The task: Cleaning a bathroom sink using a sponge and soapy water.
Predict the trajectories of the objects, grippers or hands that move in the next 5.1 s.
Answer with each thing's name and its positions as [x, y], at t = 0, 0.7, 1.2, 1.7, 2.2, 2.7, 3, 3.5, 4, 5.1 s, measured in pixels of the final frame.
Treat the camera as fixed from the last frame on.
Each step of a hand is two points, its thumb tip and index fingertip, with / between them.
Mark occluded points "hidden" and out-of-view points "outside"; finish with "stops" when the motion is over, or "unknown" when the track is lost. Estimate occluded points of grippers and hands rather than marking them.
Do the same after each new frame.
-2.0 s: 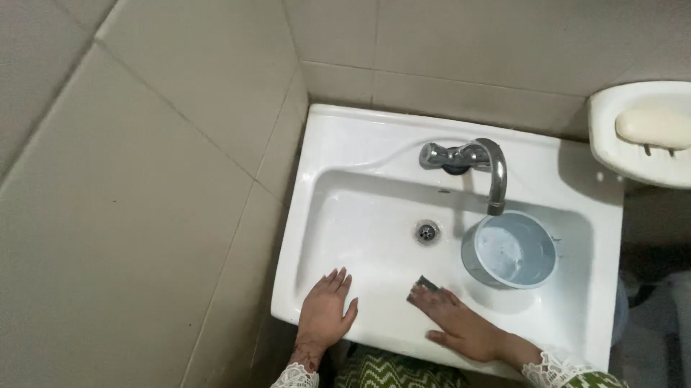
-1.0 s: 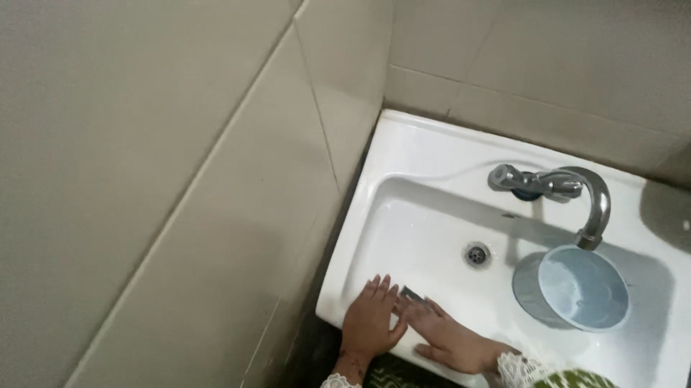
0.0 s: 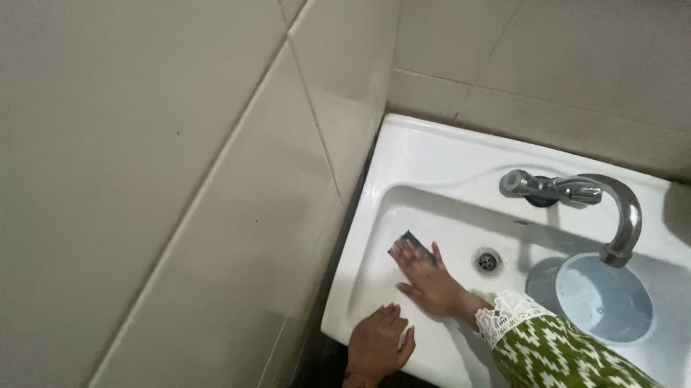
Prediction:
dark green scouring sponge: [409, 250] [407, 257] [412, 230] [409, 232] [432, 245] [443, 241] [425, 234] [445, 239] [402, 276] [389, 257]
left hand: [408, 332]/[402, 325] [408, 337]/[401, 329] [404, 337]/[402, 328] [404, 340]/[403, 331] [403, 342]/[401, 333] [400, 344]/[397, 333] [402, 342]/[400, 332] [404, 339]/[402, 329] [403, 343]/[400, 331] [403, 348]/[398, 340]
right hand: [398, 281]/[395, 247] [397, 293]/[391, 257] [387, 252]/[403, 220] [385, 262]/[397, 223] [423, 280]/[422, 242] [423, 268]/[433, 231] [400, 268]/[414, 225] [421, 265]/[433, 228] [402, 309]/[387, 279] [380, 290]/[375, 260]

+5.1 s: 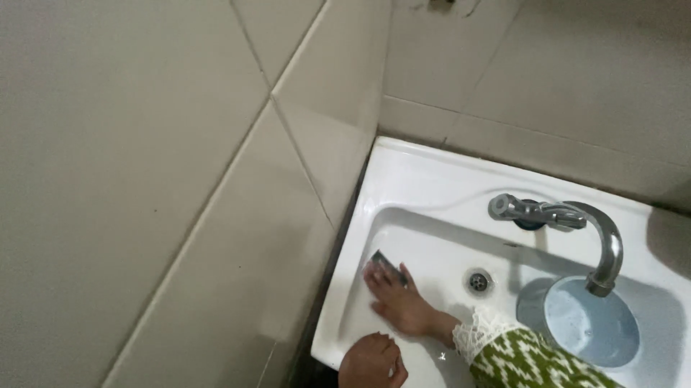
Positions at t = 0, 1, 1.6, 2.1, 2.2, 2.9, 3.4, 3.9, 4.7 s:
dark green scouring sponge: [383, 269] [439, 319] [446, 330] [439, 331] [451, 342] [458, 351] [432, 335] [448, 269] [437, 290]
left hand: [397, 360]/[392, 353] [412, 353]/[390, 314] [408, 338]/[397, 300] [410, 324]/[407, 287] [408, 322]/[407, 286] [393, 342]/[384, 305] [382, 340]/[387, 306] [384, 344]/[387, 320] [385, 343]/[388, 324]
right hand: [374, 303]/[369, 272] [440, 361]/[425, 325] [444, 368]/[431, 329] [427, 363]/[426, 323] [441, 377]/[435, 336] [456, 386]/[436, 351] [433, 376]/[413, 341] [426, 304]/[439, 264] [415, 329]/[425, 285]

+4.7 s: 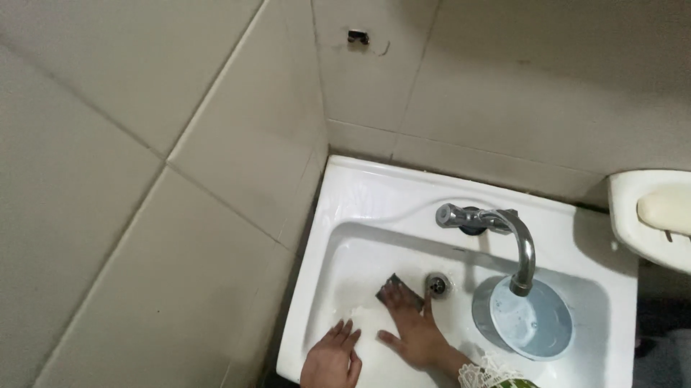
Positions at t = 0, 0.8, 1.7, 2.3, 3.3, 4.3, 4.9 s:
dark green scouring sponge: [397, 293] [394, 261] [385, 281] [513, 306] [511, 301] [417, 220] [411, 221]
left hand: [351, 350]/[354, 330] [349, 351]/[350, 328] [350, 351]/[352, 330] [352, 346]/[355, 329] [345, 261]/[345, 220] [339, 233]/[343, 195] [340, 231]/[343, 194]
right hand: [377, 334]/[386, 290] [375, 293]/[377, 258] [387, 302]/[372, 280] [520, 296]/[526, 288] [515, 298]/[515, 293] [402, 236]/[405, 210] [368, 251]/[409, 212]

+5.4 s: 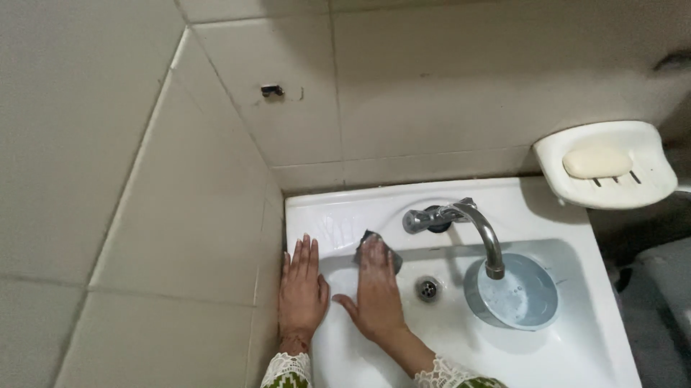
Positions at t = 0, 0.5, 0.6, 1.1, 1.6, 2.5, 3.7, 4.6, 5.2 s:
dark green scouring sponge: [377, 251] [396, 237] [385, 242] [403, 231] [401, 235] [438, 246] [450, 247] [435, 241] [457, 240]
left hand: [319, 275]/[312, 238] [322, 275]/[311, 237] [324, 276]/[312, 238] [322, 276]/[312, 238] [323, 278]/[313, 240] [325, 277]/[315, 240] [432, 285]/[401, 229] [407, 257]/[396, 222] [413, 263]/[399, 220]
right hand: [332, 292]/[370, 241] [346, 270]/[391, 223] [337, 281]/[380, 233] [356, 265]/[398, 219] [362, 275]/[395, 224] [425, 290]/[428, 238] [456, 309]/[449, 238] [440, 287]/[435, 237] [439, 283]/[456, 223]

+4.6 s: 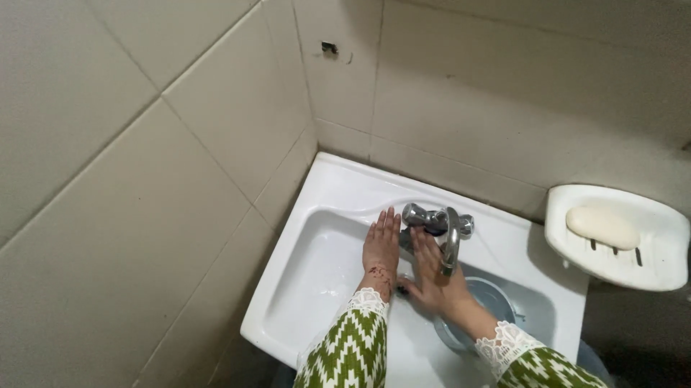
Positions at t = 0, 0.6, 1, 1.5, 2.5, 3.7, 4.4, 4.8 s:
dark green scouring sponge: [417, 240] [436, 247] [448, 242] [434, 242] [435, 248] [460, 247] [421, 253] [424, 249]
left hand: [394, 251]/[398, 217] [394, 256]/[399, 214] [385, 248]/[400, 214] [385, 238]/[403, 215] [371, 241]/[400, 216] [372, 243]/[400, 219] [378, 254]/[401, 216] [370, 245]/[401, 218]
right hand: [403, 281]/[418, 236] [403, 276]/[443, 233] [400, 253]/[447, 228] [385, 254]/[448, 233] [385, 257]/[444, 233] [405, 256]/[448, 229] [371, 260]/[428, 238] [381, 265]/[419, 236]

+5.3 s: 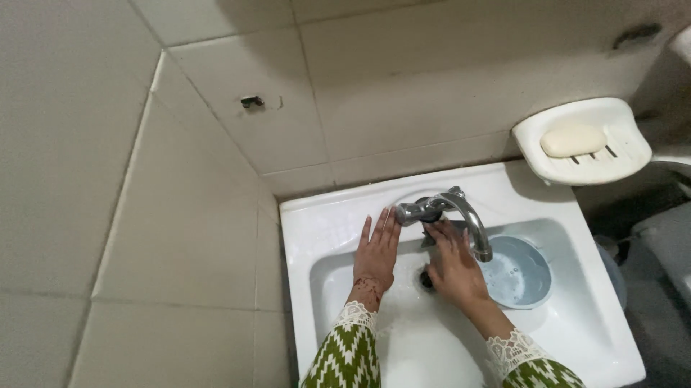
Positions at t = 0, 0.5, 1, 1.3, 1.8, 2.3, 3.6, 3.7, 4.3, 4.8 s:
dark green scouring sponge: [443, 233] [437, 234] [442, 232] [444, 231] [448, 232] [446, 231] [439, 233] [428, 234] [443, 235] [471, 207]
left hand: [380, 258]/[395, 216] [380, 260]/[395, 216] [382, 264]/[394, 215] [386, 264]/[395, 214] [386, 264]/[395, 216] [388, 266]/[396, 215] [389, 271]/[397, 218] [392, 270]/[397, 218] stops
right hand: [427, 265]/[428, 222] [434, 264]/[427, 223] [438, 262]/[430, 223] [435, 263]/[430, 226] [429, 262]/[430, 224] [427, 263]/[429, 226] [427, 274]/[429, 228] [415, 274]/[424, 227] [424, 274]/[444, 228] [459, 250]/[466, 206]

